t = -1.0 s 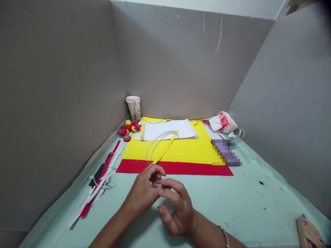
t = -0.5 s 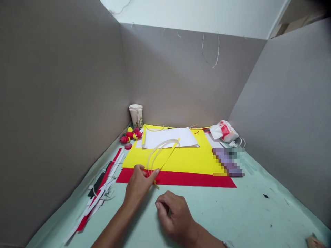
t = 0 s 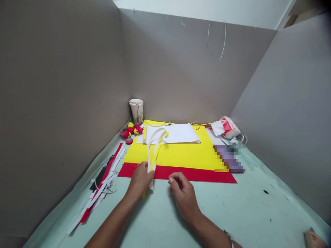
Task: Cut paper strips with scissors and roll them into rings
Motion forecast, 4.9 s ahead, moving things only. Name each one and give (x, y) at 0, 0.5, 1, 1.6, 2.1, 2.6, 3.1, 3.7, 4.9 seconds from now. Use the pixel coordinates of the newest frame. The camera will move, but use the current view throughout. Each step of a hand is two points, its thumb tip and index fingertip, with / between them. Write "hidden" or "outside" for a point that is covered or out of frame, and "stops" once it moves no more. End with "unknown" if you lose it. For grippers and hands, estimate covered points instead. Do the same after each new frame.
bunch of yellow paper strips with white backs: (154, 153) (169, 169) (173, 175) (173, 171) (169, 166) (163, 163) (161, 164) (160, 154) (168, 163)
left hand: (152, 171)/(151, 167) (172, 184)/(172, 179) (171, 189)/(176, 190) (170, 192)/(174, 192) (170, 184)/(172, 186) (160, 171)/(160, 170) (165, 175)/(165, 175) (156, 171)/(156, 168) (172, 185)/(176, 184)
right hand: (171, 179)/(169, 182) (167, 168)/(165, 177) (174, 164)/(175, 173) (174, 163)/(175, 173) (175, 164)/(171, 172) (172, 172)/(172, 167) (182, 157)/(169, 166) (193, 155)/(181, 152) (170, 167)/(173, 173)

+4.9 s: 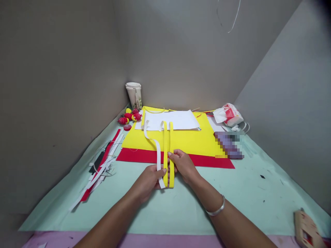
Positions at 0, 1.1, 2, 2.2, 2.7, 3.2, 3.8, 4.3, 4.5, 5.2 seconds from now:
bunch of yellow paper strips with white backs: (165, 148) (166, 149) (168, 151) (169, 151) (170, 149) (170, 150) (168, 153) (166, 155) (164, 155) (160, 156)
left hand: (169, 169)/(173, 169) (172, 173)/(173, 171) (173, 178)/(173, 176) (173, 177)/(173, 175) (155, 154)/(161, 160) (158, 158)/(162, 163) (160, 161)/(161, 164) (168, 165)/(169, 165) (168, 164)/(170, 164) (169, 167)/(171, 166)
right hand: (168, 152)/(171, 158) (167, 153)/(169, 158) (167, 152)/(165, 160) (167, 153)/(166, 160) (168, 152)/(168, 159) (168, 152)/(167, 159) (167, 154)/(167, 161) (166, 156)/(167, 163) (164, 157)/(166, 165) (163, 159)/(162, 168)

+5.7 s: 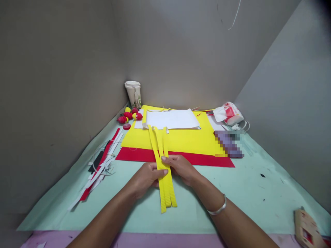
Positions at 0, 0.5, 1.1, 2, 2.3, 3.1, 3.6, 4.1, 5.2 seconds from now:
bunch of yellow paper strips with white backs: (162, 158) (171, 161) (177, 156) (175, 151) (175, 150) (174, 150) (173, 149) (171, 147) (173, 149)
left hand: (171, 171)/(171, 173) (174, 174)/(176, 175) (174, 184)/(178, 183) (173, 177)/(176, 177) (170, 170)/(177, 176) (174, 176)/(177, 177) (174, 174)/(176, 176) (172, 173)/(175, 174) (174, 177)/(177, 182)
right hand: (162, 158)/(161, 166) (167, 153)/(165, 157) (176, 144)/(173, 147) (171, 149)/(171, 159) (173, 147)/(172, 155) (173, 147)/(172, 157) (174, 146)/(170, 159) (171, 150)/(166, 159) (171, 151)/(167, 154)

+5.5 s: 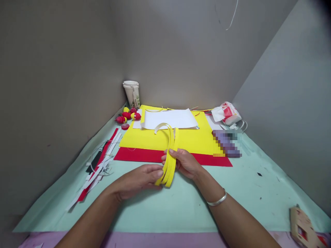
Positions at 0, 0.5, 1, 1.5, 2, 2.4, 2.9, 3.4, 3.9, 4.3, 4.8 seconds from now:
bunch of yellow paper strips with white backs: (172, 149) (155, 172) (152, 174) (168, 182) (168, 182) (168, 181) (168, 181) (167, 182) (169, 183) (172, 184) (175, 185)
left hand: (165, 173)/(172, 173) (154, 155)/(160, 155) (158, 158)/(161, 156) (173, 170)/(176, 175) (171, 168)/(174, 170) (172, 169)/(175, 172) (169, 164)/(174, 169) (168, 163)/(173, 164) (172, 170)/(176, 170) (175, 171)/(179, 174) (178, 174)/(183, 180)
right hand: (170, 151)/(165, 153) (152, 185)/(149, 191) (164, 163)/(160, 170) (166, 154)/(163, 157) (165, 155)/(163, 159) (165, 154)/(162, 155) (165, 153)/(162, 152) (168, 152)/(167, 155) (167, 152)/(165, 152) (167, 152)/(164, 149) (167, 152)/(165, 149)

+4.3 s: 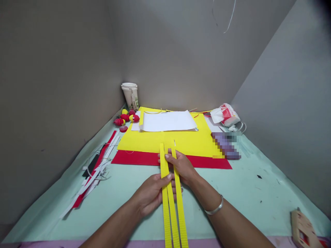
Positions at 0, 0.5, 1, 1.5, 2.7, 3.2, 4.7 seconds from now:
bunch of yellow paper strips with white backs: (170, 188) (174, 189) (174, 189) (174, 191) (175, 193) (176, 196) (171, 197)
left hand: (174, 175)/(177, 178) (177, 178)/(182, 184) (180, 185)/(183, 187) (183, 193)/(184, 202) (182, 203)/(184, 213) (167, 162)/(170, 163) (166, 151)/(164, 152)
right hand: (166, 155)/(162, 152) (165, 156)/(163, 152) (167, 152)/(163, 151) (173, 150)/(172, 144) (185, 141)/(184, 139) (175, 145)/(173, 145) (168, 151)/(169, 151)

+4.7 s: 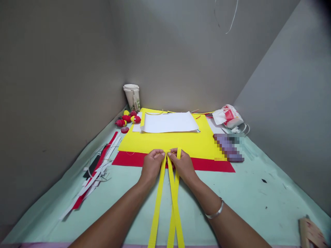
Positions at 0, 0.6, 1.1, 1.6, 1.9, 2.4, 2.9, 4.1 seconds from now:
bunch of yellow paper strips with white backs: (171, 200) (165, 201) (164, 201) (163, 200) (163, 201) stops
right hand: (169, 153)/(170, 153) (168, 153)/(170, 153) (179, 145)/(172, 153) (172, 148)/(166, 150) (171, 152)/(166, 153) (169, 152)/(171, 154) stops

